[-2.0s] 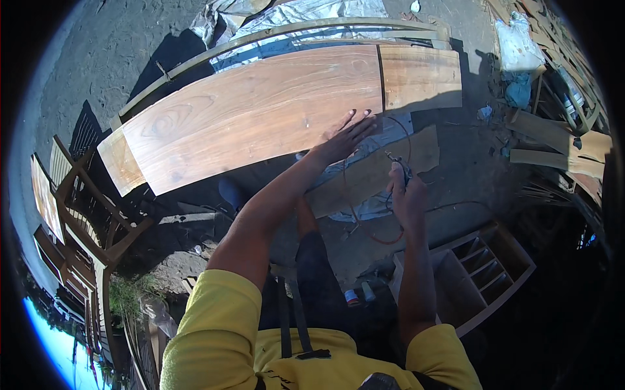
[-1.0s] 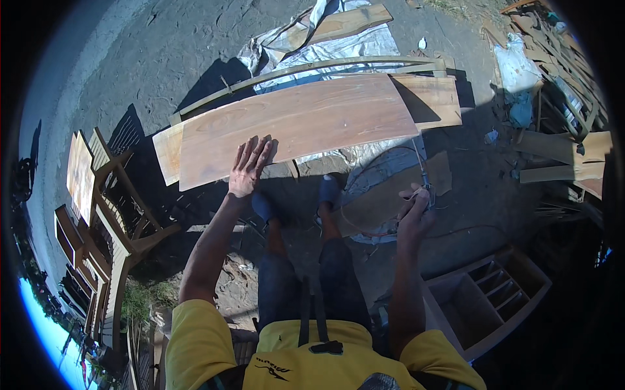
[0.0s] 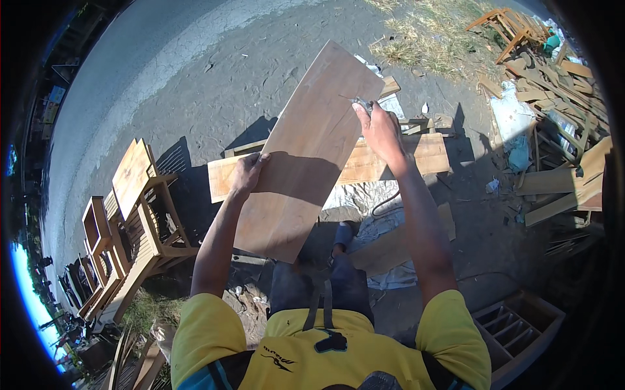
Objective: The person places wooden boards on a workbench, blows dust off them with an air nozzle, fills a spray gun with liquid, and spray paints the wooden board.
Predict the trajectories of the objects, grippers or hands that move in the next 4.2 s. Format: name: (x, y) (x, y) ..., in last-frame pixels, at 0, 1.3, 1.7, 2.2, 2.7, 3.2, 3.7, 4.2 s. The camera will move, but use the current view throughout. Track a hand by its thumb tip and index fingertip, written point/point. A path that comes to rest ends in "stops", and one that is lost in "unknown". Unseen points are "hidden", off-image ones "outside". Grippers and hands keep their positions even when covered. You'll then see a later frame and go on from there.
reddish wooden board: (303, 148) (323, 171) stops
metal air blow gun: (363, 105) (409, 177) (387, 161) (313, 160) (271, 194) (351, 169) (409, 170) (364, 204)
orange air hose: (379, 207) (394, 236) (381, 222) (364, 191) (337, 195) (351, 222) (392, 226) (406, 194)
left hand: (265, 155)/(266, 160) (349, 167)/(347, 148) (365, 156)/(361, 139) (314, 159)/(307, 143) (268, 203)/(255, 193) (300, 154)/(286, 141) (387, 172)/(391, 155) (329, 198)/(335, 183)
right hand: (349, 114)/(359, 121) (400, 177)/(401, 184) (382, 160)/(386, 167) (311, 159)/(316, 163) (271, 195)/(281, 192) (345, 170)/(349, 175) (404, 170)/(409, 178) (360, 205)/(364, 208)

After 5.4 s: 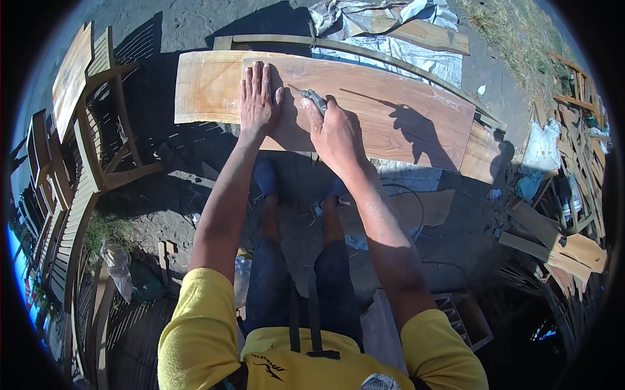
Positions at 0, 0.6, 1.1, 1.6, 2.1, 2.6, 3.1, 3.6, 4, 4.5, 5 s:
metal air blow gun: (316, 100) (493, 150) (471, 217) (400, 200) (424, 132) (324, 167) (418, 103) (419, 202) (405, 190) (298, 121) (279, 213)
orange air hose: (420, 207) (453, 220) (440, 262) (466, 216) (405, 220) (419, 210) (439, 213) (456, 223) (451, 217) (416, 238) (379, 270)
left hand: (283, 89)/(268, 65) (445, 118)/(457, 100) (430, 170)/(449, 164) (347, 137)/(350, 112) (385, 107)/(388, 81) (268, 145)/(252, 125) (335, 82)/(330, 55) (382, 160)/(401, 146) (371, 159)/(384, 139) (230, 160)/(218, 137) (218, 228)/(207, 211)
right hand: (311, 104)/(324, 112) (490, 147)/(480, 151) (468, 214)/(460, 216) (407, 201)/(407, 202) (420, 132)/(417, 137) (323, 166)/(334, 165) (416, 104)/(416, 117) (426, 199)/(422, 205) (404, 192)/(403, 193) (286, 126)/(303, 132) (268, 214)/(284, 211)

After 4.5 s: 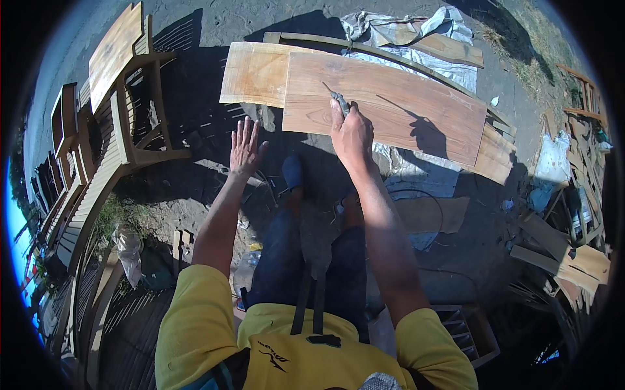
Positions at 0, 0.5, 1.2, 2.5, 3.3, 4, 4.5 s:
metal air blow gun: (340, 102) (317, 181) (342, 295) (312, 338) (369, 345) (312, 352) (313, 315)
orange air hose: (439, 210) (408, 235) (404, 326) (291, 306) (369, 320) (396, 323) (388, 311)
left hand: (267, 143)/(259, 120) (246, 210)/(236, 193) (291, 291)/(304, 278) (266, 323)/(273, 314) (285, 301)/(287, 284) (403, 313)/(405, 303) (371, 319)/(372, 312)
right hand: (330, 105)/(343, 113) (309, 179)/(322, 181) (337, 300)/(332, 273) (319, 342)/(312, 325) (372, 347)/(372, 335) (313, 350)/(313, 343) (314, 315)/(315, 310)

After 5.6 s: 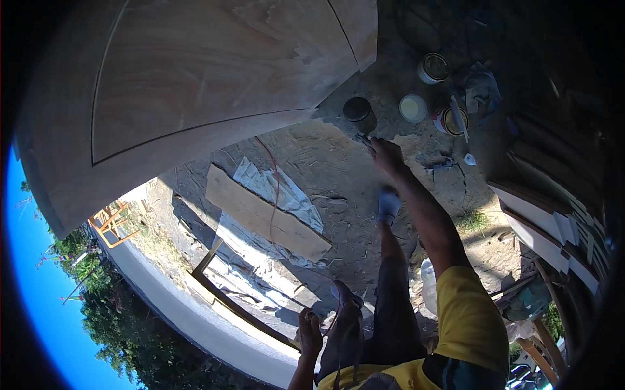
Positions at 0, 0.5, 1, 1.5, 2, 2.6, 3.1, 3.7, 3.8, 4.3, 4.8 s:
orange air hose: (274, 210) (232, 310) (251, 383) outside outside outside (286, 389) (271, 361) (272, 355) (277, 350) (271, 342)
spray gun with metal cup: (361, 125) (233, 348) outside outside outside outside outside (291, 362) (293, 357) (294, 352) (275, 342)
round spray cup lid: (356, 108) (205, 338) outside outside outside outside outside (281, 361) (281, 357) (282, 353) (260, 343)
left hand: (314, 318)/(310, 310) (302, 350)/(295, 343) (253, 389)/(251, 382) outside outside outside (276, 388)/(272, 383) (369, 340)/(370, 338) (371, 338)/(372, 336) (376, 336)/(378, 335) (376, 336)/(377, 334)
right hand: (368, 150)/(373, 145) (254, 362)/(255, 355) outside outside outside outside outside (301, 366)/(301, 363) (302, 360)/(302, 357) (304, 356)/(305, 353) (287, 346)/(288, 342)

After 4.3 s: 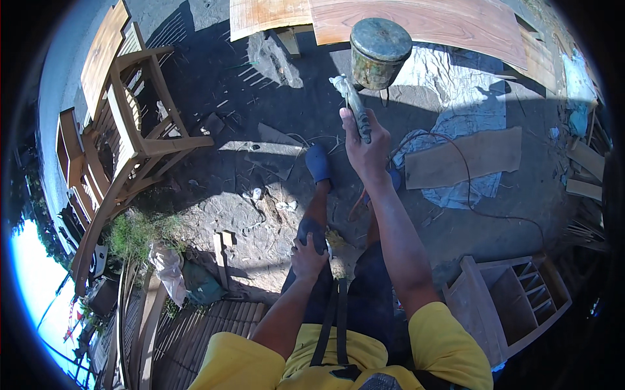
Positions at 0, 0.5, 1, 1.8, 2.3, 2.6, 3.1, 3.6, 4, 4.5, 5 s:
orange air hose: (459, 153) (474, 158) (496, 168) (484, 168) (505, 168) (497, 157) (471, 141) (468, 142) (447, 177) (495, 172) (503, 173)
spray gun with metal cup: (365, 80) (429, 74) (500, 86) (551, 109) (490, 87) (443, 70) (421, 54) (373, 49) (484, 57) (543, 86) (558, 99)
round spray cup lid: (381, 39) (458, 42) (527, 70) (519, 65) (514, 62) (461, 32) (437, 14) (382, 1) (502, 27) (561, 69) (576, 87)
left hand: (326, 253)/(308, 234) (327, 253)/(309, 234) (328, 249)/(310, 230) (331, 249)/(313, 229) (330, 250)/(312, 230) (331, 249)/(312, 230) (327, 246)/(310, 228) (320, 238)/(305, 219) (326, 233)/(309, 216) (336, 238)/(316, 221) (337, 240)/(316, 223)
right hand: (344, 111)/(354, 122) (403, 93)/(402, 94) (482, 91)/(470, 97) (538, 104)/(529, 108) (473, 103)/(468, 106) (427, 96)/(428, 102) (393, 85)/(397, 87) (356, 83)/(363, 84) (465, 77)/(465, 84) (529, 89)/(521, 99) (544, 99)/(536, 105)

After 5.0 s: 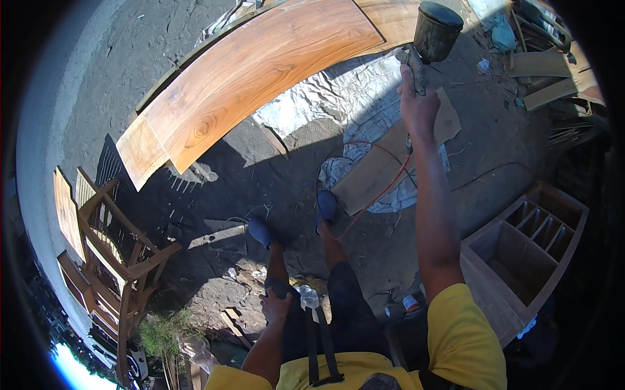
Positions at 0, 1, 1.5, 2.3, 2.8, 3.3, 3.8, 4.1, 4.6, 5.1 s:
orange air hose: (391, 185) (430, 295) (473, 360) (500, 337) (483, 299) (460, 273) (465, 251) (467, 245) stops
spray gun with metal cup: (426, 51) (276, 343) (408, 386) (453, 367) (462, 315) (440, 282) (435, 275) (439, 272) stops
round spray cup lid: (440, 15) (281, 327) outside (473, 364) (471, 308) (446, 279) (442, 274) (445, 271) stops
flat wooden stirring stick: hidden hidden (416, 314) (416, 314) (416, 314) (412, 304) (429, 307) (428, 296) stops
left hand: (289, 296)/(269, 288) (299, 365)/(277, 330) (410, 383)/(441, 371) (443, 370)/(483, 349) (450, 319)/(471, 310) (430, 287)/(444, 280) (430, 275)/(445, 274) (433, 273)/(448, 270) stops
right hand: (403, 69)/(405, 79) (261, 350)/(269, 337) outside (476, 367)/(485, 353) (403, 309)/(397, 312) (400, 309)/(398, 306) (425, 315)/(424, 316) (428, 297)/(426, 296) stops

